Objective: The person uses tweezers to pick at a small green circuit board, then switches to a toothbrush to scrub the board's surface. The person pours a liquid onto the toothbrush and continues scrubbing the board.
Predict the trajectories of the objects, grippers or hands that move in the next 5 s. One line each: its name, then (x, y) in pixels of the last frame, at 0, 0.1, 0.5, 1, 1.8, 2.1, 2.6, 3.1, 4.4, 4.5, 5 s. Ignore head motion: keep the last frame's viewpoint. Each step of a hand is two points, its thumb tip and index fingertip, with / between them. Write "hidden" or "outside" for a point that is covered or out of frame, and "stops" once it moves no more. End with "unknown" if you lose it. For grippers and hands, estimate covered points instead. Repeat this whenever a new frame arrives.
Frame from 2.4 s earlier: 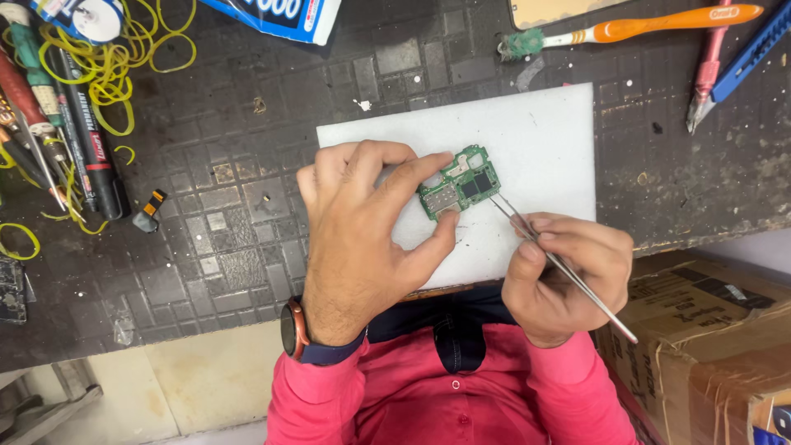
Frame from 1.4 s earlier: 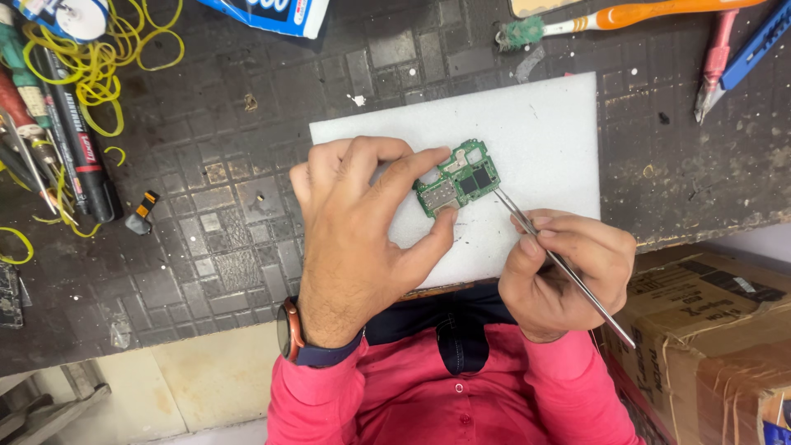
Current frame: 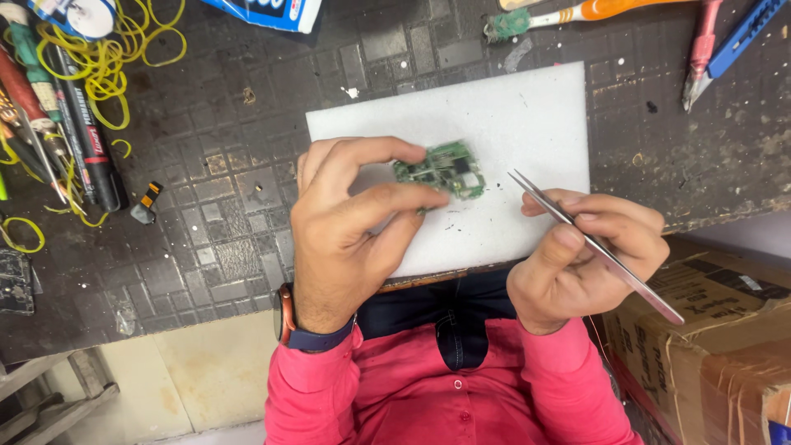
green circuit board: (441, 172) (458, 187) (443, 202) (451, 178) (440, 176) stops
metal tweezers: (596, 246) (597, 250) (599, 245) (585, 223) (563, 158) (567, 159) (577, 160) (571, 157) (575, 158) (572, 158) (574, 165)
left hand: (417, 209)/(437, 194) (424, 227)/(435, 214) (422, 237)/(417, 211) (434, 201)/(448, 149) (440, 203)/(427, 149) (438, 201)/(426, 150) (441, 201)/(428, 147) stops
right hand: (567, 228)/(599, 217) (570, 229)/(601, 215) (572, 223)/(607, 218) (547, 205)/(576, 201) (511, 179)/(524, 174) (509, 175)/(523, 173) (516, 172)/(527, 169) (511, 172)/(519, 172) stops

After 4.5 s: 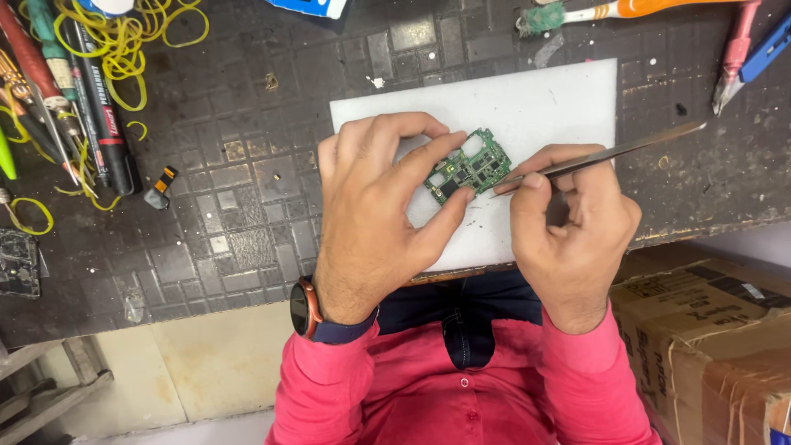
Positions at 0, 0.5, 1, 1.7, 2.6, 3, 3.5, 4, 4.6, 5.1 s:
metal tweezers: (597, 157) (599, 164) (595, 160) (599, 165) (596, 166) (595, 167) (596, 163) (586, 170) (639, 168) (612, 184)
left hand: (464, 195)/(460, 138) (462, 199)/(457, 143) (461, 197)/(457, 141) (462, 199)/(457, 144) (461, 202)/(456, 148) (462, 203)/(457, 149) (463, 199)/(459, 144) (461, 200)/(459, 144) (467, 216)/(455, 147) (468, 212)/(458, 149)
right hand: (535, 169)/(535, 169) (537, 169)/(536, 169) (533, 170)/(530, 174) (537, 172)/(533, 175) (532, 173)/(528, 179) (530, 173)/(526, 176) (531, 174)/(527, 171) (521, 177)/(516, 175) (570, 175)/(564, 169) (535, 179)/(540, 174)

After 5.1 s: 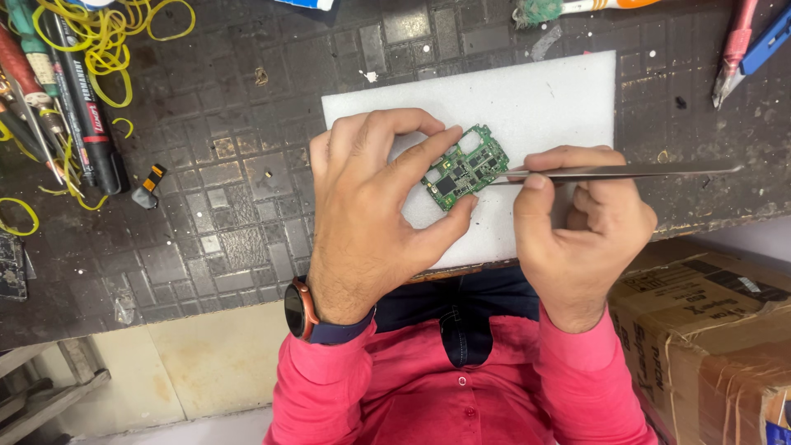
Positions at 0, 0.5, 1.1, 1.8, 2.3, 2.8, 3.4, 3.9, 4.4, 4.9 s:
metal tweezers: (615, 173) (602, 174) (642, 164) (634, 158) (634, 158) (635, 158) (633, 161) (637, 154) (641, 147) (647, 139)
left hand: (466, 203)/(456, 137) (464, 204)/(453, 134) (465, 201)/(455, 134) (464, 202)/(455, 135) (465, 203)/(454, 134) (464, 201)/(455, 135) (466, 202)/(453, 138) (467, 202)/(454, 134) (459, 202)/(454, 139) (442, 212)/(470, 134)
right hand: (535, 168)/(541, 163) (525, 172)/(526, 170) (562, 162)/(565, 154) (557, 151)/(554, 146) (556, 151)/(554, 146) (556, 155)/(556, 148) (555, 153)/(554, 151) (566, 155)/(574, 154) (565, 144)/(585, 141) (557, 161)/(571, 145)

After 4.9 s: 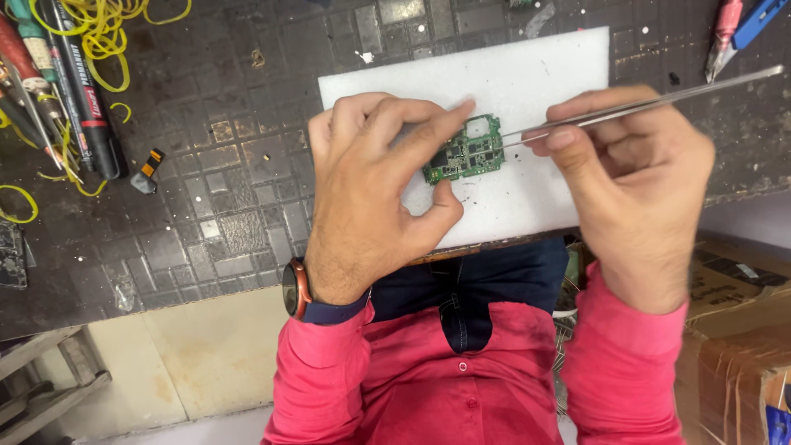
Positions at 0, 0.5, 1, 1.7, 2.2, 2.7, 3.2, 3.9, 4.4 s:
metal tweezers: (640, 106) (615, 140) (601, 140) (601, 142) (598, 143) (594, 144) (598, 148) (600, 141) (594, 147)
left hand: (441, 188)/(468, 107) (450, 190)/(453, 91) (453, 182)/(452, 100) (452, 179)/(452, 100) (454, 181)/(454, 99) (455, 178)/(456, 98) (455, 178)/(456, 98) (455, 183)/(457, 106) (459, 183)/(461, 106)
right hand: (553, 132)/(567, 118) (532, 141)/(548, 124) (520, 141)/(535, 129) (523, 145)/(532, 131) (519, 145)/(532, 135) (511, 143)/(528, 135) (515, 149)/(533, 140) (520, 141)/(541, 123) (515, 149)/(532, 130)

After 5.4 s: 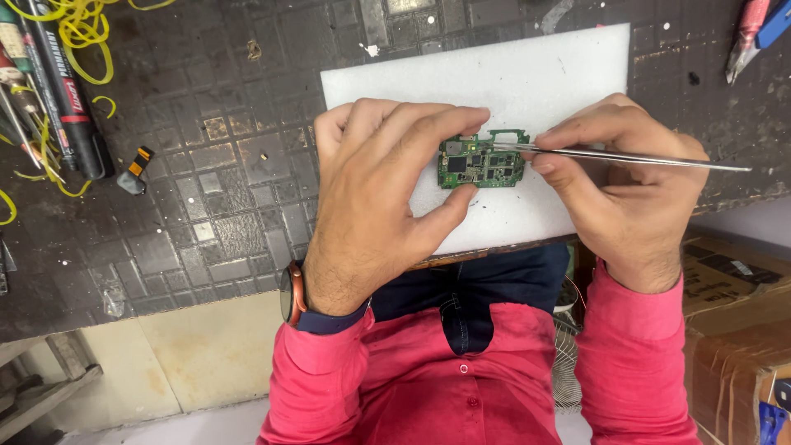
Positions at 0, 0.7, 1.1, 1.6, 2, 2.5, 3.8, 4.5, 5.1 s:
green circuit board: (481, 162) (486, 164) (482, 164) (483, 160) (483, 162) (483, 163) (488, 178) stops
metal tweezers: (620, 157) (619, 165) (623, 161) (599, 186) (592, 185) (590, 187) (633, 159) (648, 153) (651, 148)
left hand: (467, 189)/(474, 116) (472, 192)/(478, 120) (442, 206)/(474, 117) (428, 207)/(469, 122) (428, 207)/(469, 122) (428, 208)/(468, 123) (464, 202)/(479, 130) stops
right hand: (532, 157)/(550, 139) (533, 159)/(548, 148) (537, 158)/(562, 139) (515, 200)/(540, 173) (510, 198)/(536, 176) (512, 195)/(536, 182) (561, 160)/(579, 157) (576, 153)/(597, 134) (589, 144)/(599, 139)

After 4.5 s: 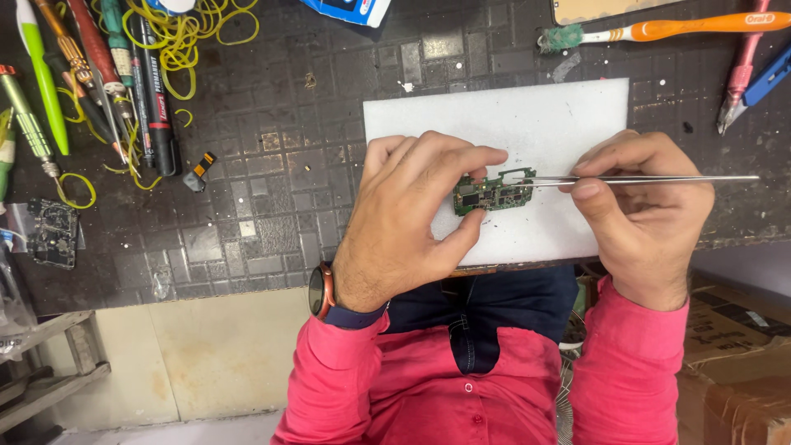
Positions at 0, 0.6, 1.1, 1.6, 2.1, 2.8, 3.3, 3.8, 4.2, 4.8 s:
green circuit board: (493, 193) (495, 190) (496, 193) (421, 174) (124, 229) stops
metal tweezers: (637, 180) (641, 178) (639, 178) (643, 174) (636, 176) (640, 176) (640, 179) (671, 160) (657, 170) (620, 171)
black circuit board: (54, 232) (54, 232) (54, 232) (54, 232) (54, 232) (46, 243) (194, 213) (511, 171) (510, 167) (503, 166)
left hand: (476, 215)/(497, 154) (475, 218)/(493, 153) (481, 221)/(496, 151) (399, 196)/(378, 165) (147, 246)/(107, 251) (72, 275)/(18, 267) (219, 240)/(172, 225) (499, 182)/(508, 147) (492, 200)/(507, 129) (479, 196)/(501, 116)
right hand: (575, 178)/(594, 165) (587, 172)/(596, 169) (593, 172)/(601, 166) (599, 163)/(606, 155) (597, 167)/(603, 166) (595, 168)/(600, 165) (595, 174)/(598, 172) (648, 149)/(642, 145) (618, 158)/(620, 158) (575, 164)/(588, 155)

